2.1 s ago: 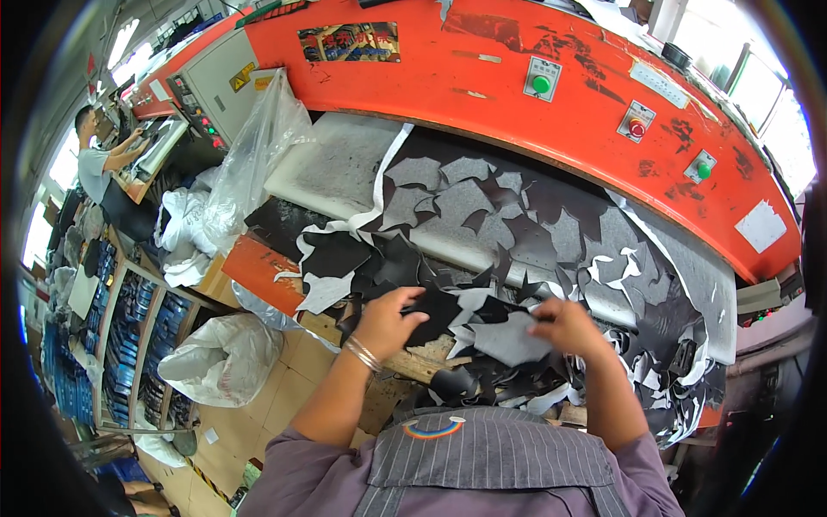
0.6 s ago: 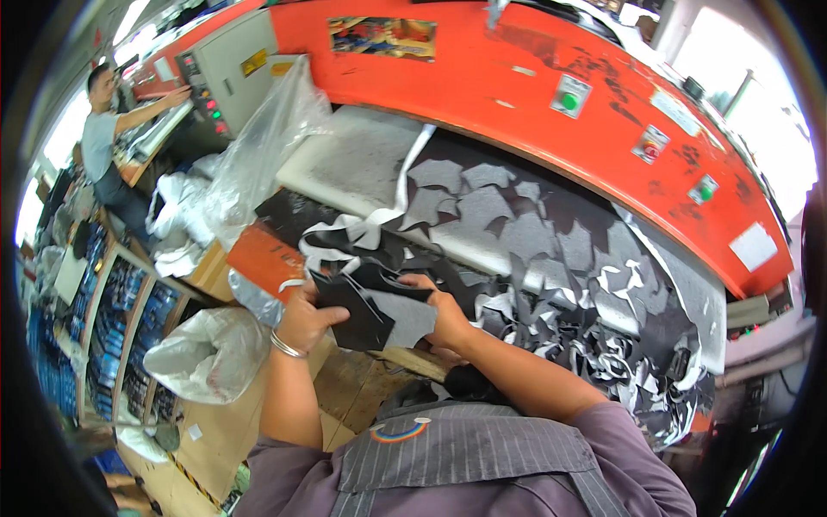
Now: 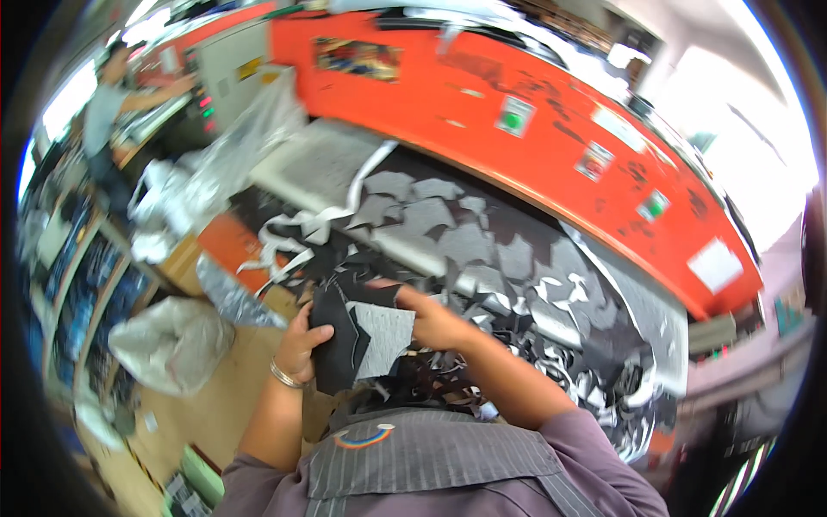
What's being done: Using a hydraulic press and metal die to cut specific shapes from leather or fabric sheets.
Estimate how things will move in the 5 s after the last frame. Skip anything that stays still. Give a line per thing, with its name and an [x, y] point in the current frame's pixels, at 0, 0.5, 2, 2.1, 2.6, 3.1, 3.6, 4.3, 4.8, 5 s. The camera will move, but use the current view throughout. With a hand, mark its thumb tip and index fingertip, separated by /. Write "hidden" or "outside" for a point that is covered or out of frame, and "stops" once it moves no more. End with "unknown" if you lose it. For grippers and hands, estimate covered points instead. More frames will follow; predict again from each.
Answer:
metal cutting die: hidden hidden [631, 373] [625, 366] [636, 397] [536, 256] [529, 246] stops
stack of cut leather pieces: [359, 336] outside hidden hidden hidden hidden hidden hidden hidden hidden
grey-backed cut leather piece: [381, 337] outside hidden hidden hidden hidden hidden hidden hidden hidden
left hand: [324, 332]/[322, 300] outside [507, 283]/[502, 275] [525, 249]/[522, 241] [500, 314]/[517, 284] [501, 301]/[510, 281] [505, 278]/[507, 259] [503, 273]/[509, 254] stops
right hand: [390, 318]/[378, 283] [360, 409]/[340, 373] [629, 383]/[637, 373] [616, 380]/[622, 374] [640, 393]/[640, 402] [530, 269]/[543, 269] [541, 257]/[551, 240] [540, 266]/[553, 242] stops

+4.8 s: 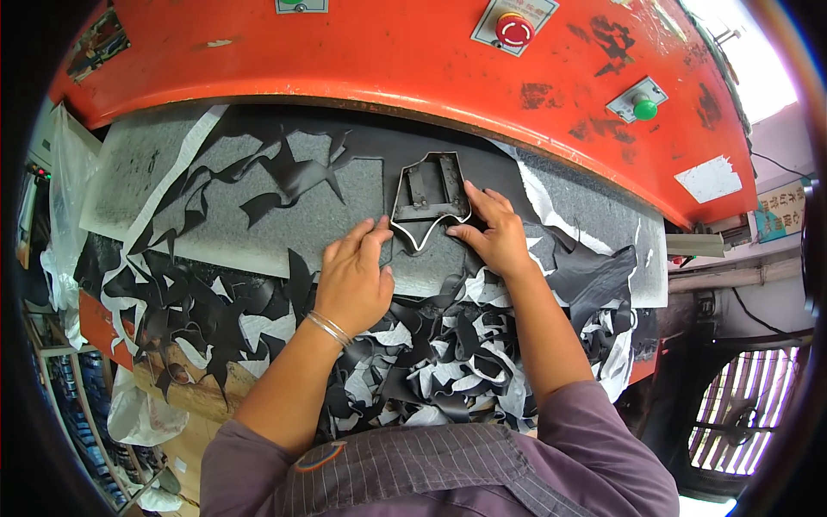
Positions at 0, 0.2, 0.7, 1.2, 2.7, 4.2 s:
metal cutting die: [430, 196] [430, 201] hidden hidden [484, 168] [526, 158]
left hand: [383, 272]/[384, 236] [382, 273]/[382, 234] [107, 180]/[126, 195] [208, 379]/[200, 364] [397, 165]/[396, 161] [365, 207]/[308, 151]
right hand: [450, 234]/[467, 185] [451, 238]/[470, 182] [721, 219]/[750, 224] [672, 323]/[651, 312] [447, 198]/[444, 179] [507, 210]/[531, 171]

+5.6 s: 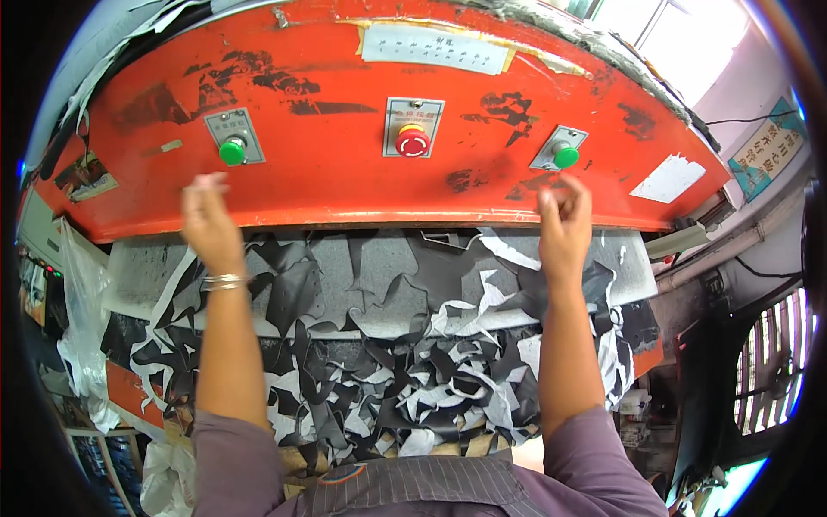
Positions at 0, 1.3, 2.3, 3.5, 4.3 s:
metal cutting die: [446, 238] [446, 238] [568, 271] [506, 418] [506, 418]
large black leather sheet: [388, 258] [388, 258] [388, 258] [348, 250] [389, 252]
black cut leather piece: [289, 295] [289, 295] [289, 295] [309, 285] [251, 392]
left hand: [213, 182]/[224, 179] [417, 352]/[412, 342] [462, 293]/[456, 292] [314, 316]/[304, 322] [205, 394]/[188, 388]
right hand: [533, 193]/[548, 181] [449, 277]/[455, 259] [559, 300]/[554, 285] [522, 339]/[528, 307] [603, 326]/[608, 301]

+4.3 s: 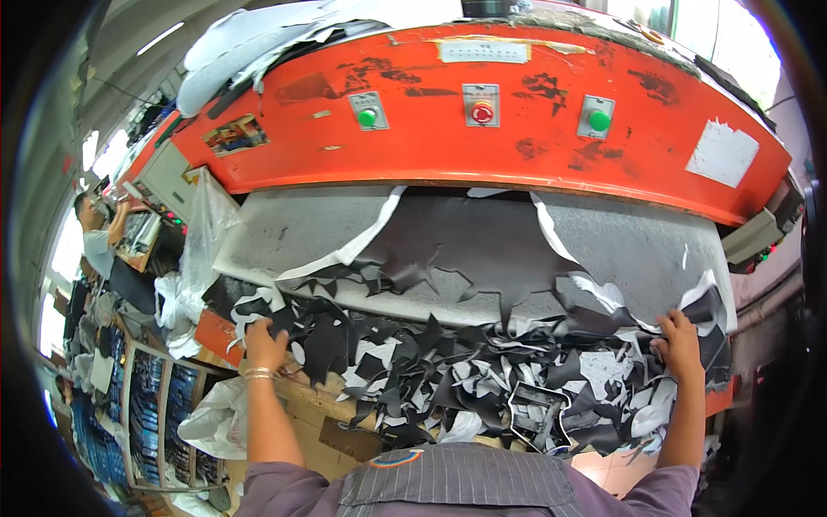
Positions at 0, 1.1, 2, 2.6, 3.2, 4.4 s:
metal cutting die: [539, 414] [520, 385] [398, 292] [351, 241] [354, 242] [344, 252]
large black leather sheet: [465, 246] [435, 240] stops
left hand: [283, 333]/[271, 325] [359, 324]/[382, 311] [339, 279]/[345, 263] [338, 273]/[338, 252] [341, 271]/[339, 249] [325, 250]/[328, 239]
right hand: [653, 344]/[660, 318] [547, 391]/[554, 381] [420, 292]/[430, 305] [366, 265]/[384, 239] [368, 280]/[383, 244] [471, 245]/[509, 226]

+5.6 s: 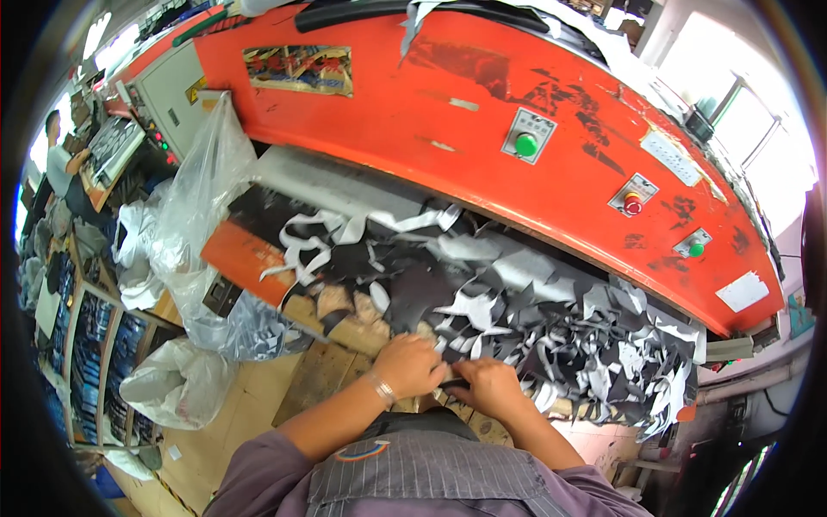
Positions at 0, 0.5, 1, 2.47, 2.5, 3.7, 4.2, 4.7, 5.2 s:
metal cutting die: [442, 212] [495, 191] [529, 216] [540, 214] [538, 210] [531, 217] [530, 210] stops
left hand: [443, 361]/[433, 359] [470, 248]/[470, 228] [516, 221]/[505, 203] [357, 171]/[339, 153] [369, 169]/[351, 150] [489, 225]/[496, 195] [496, 220]/[503, 192] [496, 214]/[504, 190] [497, 211]/[506, 191]
right hand: [455, 390]/[463, 372] [471, 212]/[493, 194] [537, 226]/[539, 203] [534, 236]/[545, 225] [534, 236]/[545, 223] [553, 217]/[554, 224] [531, 239]/[545, 226] [528, 241]/[543, 225] [525, 239]/[545, 222]

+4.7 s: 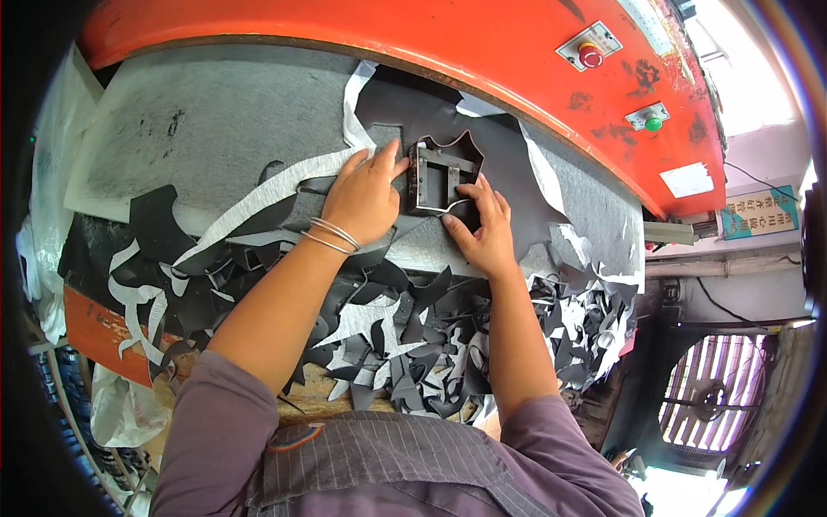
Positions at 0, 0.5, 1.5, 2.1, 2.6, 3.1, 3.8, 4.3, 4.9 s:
metal cutting die: [443, 174] [445, 172] hidden hidden hidden hidden [540, 386] [530, 248] [513, 213]
black cut leather piece: hidden hidden hidden hidden hidden hidden [512, 388] [386, 398] hidden
left hand: [383, 188]/[394, 142] [385, 185]/[397, 145] [415, 377]/[400, 368] [446, 359]/[428, 349] [494, 272]/[485, 249] [480, 293]/[472, 267] [542, 396]/[524, 345] [390, 386]/[325, 348] [461, 217]/[469, 172]
right hand: [440, 223]/[463, 191] [435, 221]/[466, 187] [563, 341]/[592, 305] [460, 385]/[472, 354] [485, 206]/[518, 179] [425, 276]/[443, 242] [538, 425]/[521, 397] [540, 292]/[533, 272] [523, 251]/[530, 226]

